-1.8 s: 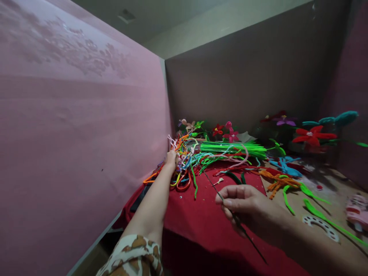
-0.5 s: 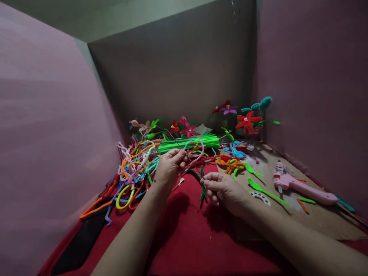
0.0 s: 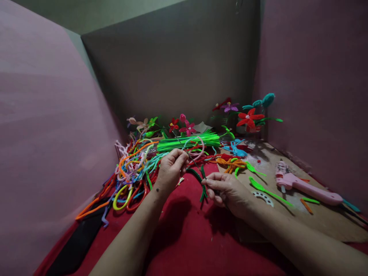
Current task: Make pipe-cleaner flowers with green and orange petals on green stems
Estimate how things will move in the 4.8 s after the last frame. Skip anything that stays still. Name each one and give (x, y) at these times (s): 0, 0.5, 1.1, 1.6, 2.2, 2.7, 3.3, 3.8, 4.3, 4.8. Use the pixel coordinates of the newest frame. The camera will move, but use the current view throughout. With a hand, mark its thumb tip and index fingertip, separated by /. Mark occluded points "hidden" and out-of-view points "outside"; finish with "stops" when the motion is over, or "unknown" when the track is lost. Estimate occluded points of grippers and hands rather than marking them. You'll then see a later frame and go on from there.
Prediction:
thin dark floral wire stem: (198, 175) (199, 175) (204, 171) (203, 174) (197, 170) (189, 151) (184, 149) (193, 146) (201, 147) (186, 156)
left hand: (189, 155)/(188, 161) (192, 160)/(187, 171) (202, 170)/(201, 175) (204, 166)/(206, 165) (192, 157)/(192, 164) (210, 173)/(208, 179) (205, 177)/(203, 178) (205, 176)/(203, 178) (185, 194)/(183, 210) (155, 240)/(154, 246)
right hand: (205, 181)/(207, 184) (204, 185)/(208, 186) (208, 178)/(211, 181) (208, 178)/(208, 183) (207, 181)/(205, 186) (206, 179)/(210, 185) (206, 182)/(209, 187) (210, 179)/(204, 186) (210, 180)/(202, 176) (210, 195)/(201, 191)

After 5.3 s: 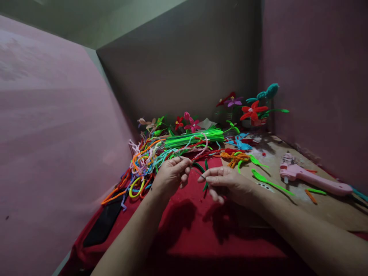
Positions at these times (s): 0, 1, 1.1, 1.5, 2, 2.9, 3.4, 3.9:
thin dark floral wire stem: (190, 163) (218, 183) stops
scissors with yellow and red handles: (140, 185) (140, 185) (140, 185) (148, 184) (155, 184) (175, 184) stops
left hand: (187, 158)/(187, 161) (144, 165)/(144, 163) (140, 167)/(141, 166) (150, 181)/(147, 176) unknown
right hand: (208, 181)/(200, 182) (210, 172)/(205, 173) stops

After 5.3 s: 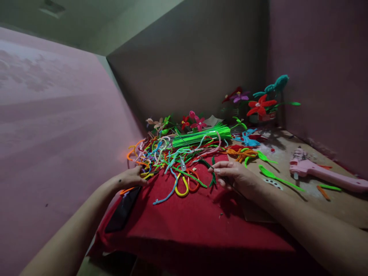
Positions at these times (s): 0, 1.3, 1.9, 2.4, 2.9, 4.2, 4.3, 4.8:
thin dark floral wire stem: (223, 178) (204, 140) (200, 143) (203, 141) (207, 142) (212, 150) (213, 147) (228, 161)
yellow and black pliers: hidden (192, 158) (197, 161) (199, 159) (201, 159) (202, 158) (198, 158) (194, 161)
left hand: (149, 181)/(148, 173) (200, 169)/(203, 157) (204, 161)/(202, 162) (205, 161)/(203, 160) (206, 163)/(205, 160) (206, 169)/(209, 157) (202, 167)/(203, 154) (198, 170)/(202, 160)
right hand: (214, 171)/(212, 172) (212, 159)/(212, 159) (208, 172)/(207, 174) (212, 165)/(213, 166) (212, 166)/(215, 167) (217, 164)/(217, 166) (217, 163)/(218, 164) (223, 158)/(219, 160)

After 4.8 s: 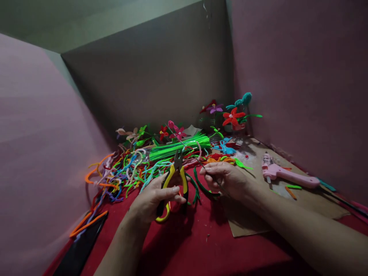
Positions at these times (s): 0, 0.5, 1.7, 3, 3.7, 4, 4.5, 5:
thin dark floral wire stem: (212, 175) (224, 182) (220, 177) (208, 187) (209, 186) (211, 190) (202, 193) (200, 194)
yellow and black pliers: (175, 178) (181, 179) (181, 179) (180, 194) (183, 192) (182, 196) (171, 197) (165, 198)
left hand: (181, 189)/(184, 176) (186, 196)/(189, 174) (186, 196)/(191, 181) (182, 208)/(187, 197) (182, 209)/(186, 195) (184, 216)/(185, 197) (179, 214)/(177, 199) (172, 218)/(174, 209)
right hand: (207, 172)/(203, 174) (207, 172)/(200, 175) (208, 169)/(200, 172) (193, 184)/(194, 187) (194, 185)/(194, 185) (194, 187)/(193, 187) (181, 184)/(181, 187) (175, 185)/(174, 188)

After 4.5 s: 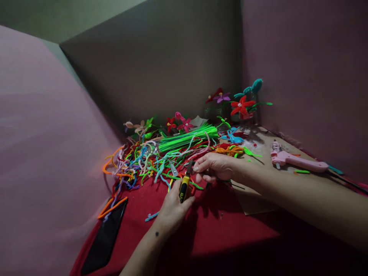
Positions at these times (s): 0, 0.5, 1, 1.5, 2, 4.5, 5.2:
thin dark floral wire stem: (216, 178) (214, 179) (213, 175) (211, 169) (229, 170) (259, 190) (259, 190)
yellow and black pliers: (185, 182) (180, 184) (183, 179) (182, 180) (195, 180) (195, 182) (140, 192)
left hand: (194, 197)/(191, 184) (189, 200)/(189, 192) (190, 196)/(189, 188) (195, 195)/(192, 187) (210, 191)/(204, 191) (207, 188)/(206, 186) (153, 193)/(143, 198)
right hand: (195, 171)/(196, 173) (190, 172)/(190, 175) (193, 167)/(191, 171) (199, 166)/(196, 172) (215, 171)/(217, 175) (193, 167)/(195, 178) (256, 178)/(248, 177)

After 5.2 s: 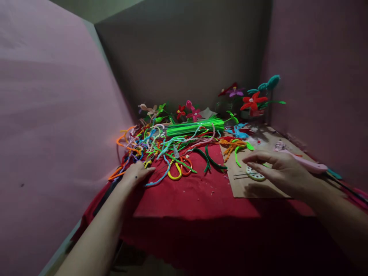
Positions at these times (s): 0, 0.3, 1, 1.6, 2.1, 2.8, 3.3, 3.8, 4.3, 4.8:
light blue pipe cleaner: (163, 175) (163, 175) (156, 167) (180, 164) (188, 168) (188, 171) hidden hidden hidden hidden
left hand: (155, 168)/(146, 171) (164, 165)/(163, 166) (159, 161)/(159, 164) (174, 156)/(172, 159) (170, 151)/(168, 153) (191, 151)/(188, 153) (198, 155)/(202, 151) (202, 158)/(204, 161) (200, 159)/(203, 160) (197, 158)/(203, 157)
right hand: (249, 164)/(243, 163) (260, 172)/(256, 178) (265, 171)/(261, 178) (218, 158)/(212, 159) (186, 159)/(188, 158) (198, 141)/(194, 147) (221, 124)/(216, 128) (210, 140)/(208, 143) (208, 152)/(208, 146) (207, 150)/(208, 147)

